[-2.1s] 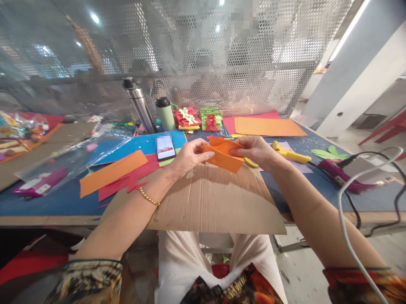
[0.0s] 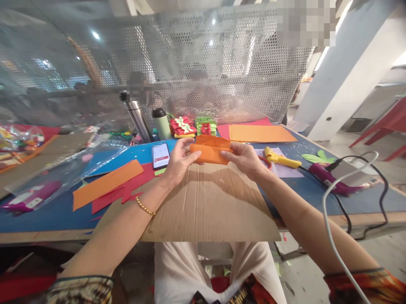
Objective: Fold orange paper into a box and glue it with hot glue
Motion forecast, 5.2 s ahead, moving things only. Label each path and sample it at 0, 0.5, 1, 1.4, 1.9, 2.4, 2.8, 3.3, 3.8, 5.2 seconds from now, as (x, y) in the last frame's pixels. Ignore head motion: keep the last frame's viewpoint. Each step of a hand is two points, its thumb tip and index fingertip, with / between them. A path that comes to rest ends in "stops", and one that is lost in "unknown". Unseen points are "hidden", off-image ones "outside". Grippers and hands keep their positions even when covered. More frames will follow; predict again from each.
folded orange paper box: (211, 149) (211, 154) (210, 156) (209, 157) (212, 158) (211, 157) (211, 158) (210, 158) (208, 159) (213, 167)
left hand: (203, 151)/(194, 141) (205, 156)/(200, 155) (205, 155)/(201, 154) (205, 156)/(201, 155) (207, 156)/(206, 155) (207, 157)/(206, 155) (207, 157)/(206, 155) (207, 157)/(206, 154) (206, 156)/(206, 153) (213, 164)/(213, 160)
right hand: (217, 152)/(218, 154) (216, 157)/(219, 158) (215, 159)/(222, 160) (214, 159)/(221, 161) (215, 158)/(226, 162) (215, 159)/(221, 161) (214, 161)/(221, 162) (217, 155)/(223, 162) (215, 157)/(217, 162) (214, 160)/(216, 160)

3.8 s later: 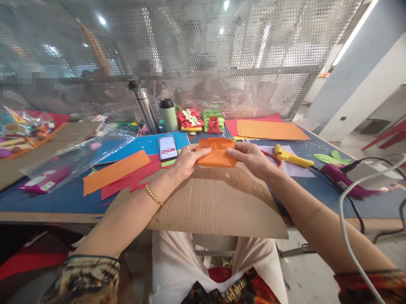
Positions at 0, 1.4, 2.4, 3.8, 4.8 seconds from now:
folded orange paper box: (217, 153) (222, 161) (219, 153) (216, 150) (227, 153)
left hand: (216, 150)/(214, 146) (222, 158)/(221, 154) (222, 156)/(217, 150) (214, 148)/(214, 147) (214, 150)/(221, 142)
right hand: (225, 151)/(226, 156) (223, 154)/(225, 155) (223, 156)/(229, 156) (225, 155)/(226, 158) (229, 148)/(228, 143)

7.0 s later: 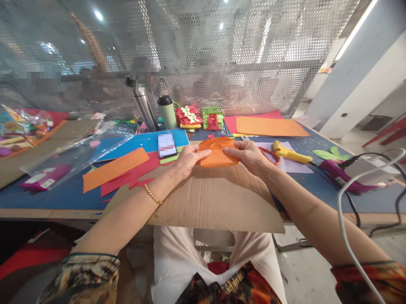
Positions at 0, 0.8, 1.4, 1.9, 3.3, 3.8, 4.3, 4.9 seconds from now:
folded orange paper box: (218, 152) (220, 153) (221, 152) (224, 155) (224, 154) (228, 148) (228, 147) (226, 154)
left hand: (215, 152)/(214, 150) (219, 164)/(217, 150) (218, 161)/(217, 148) (220, 163)/(220, 151) (221, 163)/(218, 146) (216, 159)/(223, 155) (217, 160)/(228, 157) (224, 162)/(218, 144)
right hand: (221, 151)/(223, 152) (229, 138)/(231, 147) (230, 152)/(224, 144) (227, 151)/(224, 143) (230, 144)/(224, 141) (238, 136)/(229, 142) (238, 137)/(230, 143) (233, 142)/(230, 148)

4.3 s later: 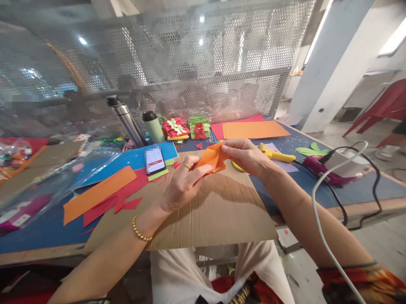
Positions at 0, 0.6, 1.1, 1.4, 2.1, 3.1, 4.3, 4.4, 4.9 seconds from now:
folded orange paper box: (213, 158) (212, 164) (211, 166) (210, 167) (201, 157) (203, 161) (208, 157) stops
left hand: (204, 172)/(213, 168) (211, 173)/(204, 155) (209, 170)/(206, 167) (205, 164)/(206, 164) (194, 156)/(193, 154) (201, 164)/(200, 164) (201, 164)/(201, 166) (201, 165)/(200, 167) (197, 160)/(188, 159)
right hand: (219, 148)/(214, 154) (216, 152)/(215, 158) (208, 167)/(208, 160) (210, 168)/(207, 159) (206, 165)/(213, 164) (207, 168)/(209, 166) (209, 165)/(217, 163) (209, 165)/(216, 163) (210, 162)/(215, 159)

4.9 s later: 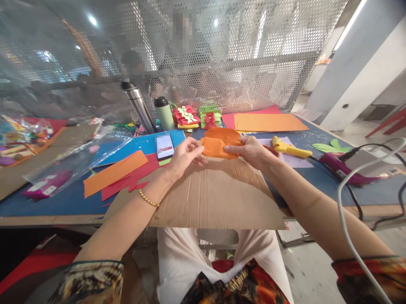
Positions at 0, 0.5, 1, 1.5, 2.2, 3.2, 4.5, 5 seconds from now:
folded orange paper box: (221, 144) (222, 142) (221, 142) (221, 143) (217, 149) (213, 152) (212, 157) (213, 160)
yellow hot glue gun: (290, 149) (290, 149) (290, 149) (290, 149) (290, 149) (290, 149) (283, 145) (265, 144)
left hand: (207, 147)/(199, 147) (208, 151)/(202, 149) (205, 150)/(201, 149) (207, 149)/(201, 150) (212, 155)/(211, 154) (214, 154)/(213, 148) (213, 159)/(210, 155) (215, 161)/(211, 157)
right hand: (221, 150)/(226, 148) (221, 149)/(223, 146) (221, 148)/(225, 148) (222, 150)/(225, 146) (218, 157)/(222, 154) (218, 153)/(222, 152) (282, 151)/(282, 148) unknown

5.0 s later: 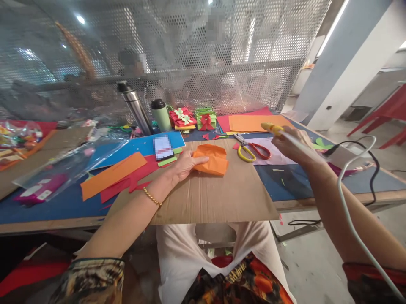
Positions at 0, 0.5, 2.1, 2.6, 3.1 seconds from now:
folded orange paper box: (211, 160) (210, 161) (211, 164) (211, 163) (204, 154)
yellow hot glue gun: (258, 143) (231, 141) (226, 151) (230, 148) (238, 144)
left hand: (213, 160)/(209, 156) (211, 160)/(208, 157) (211, 161)/(209, 161) (211, 160)/(208, 160) (205, 154)/(202, 151)

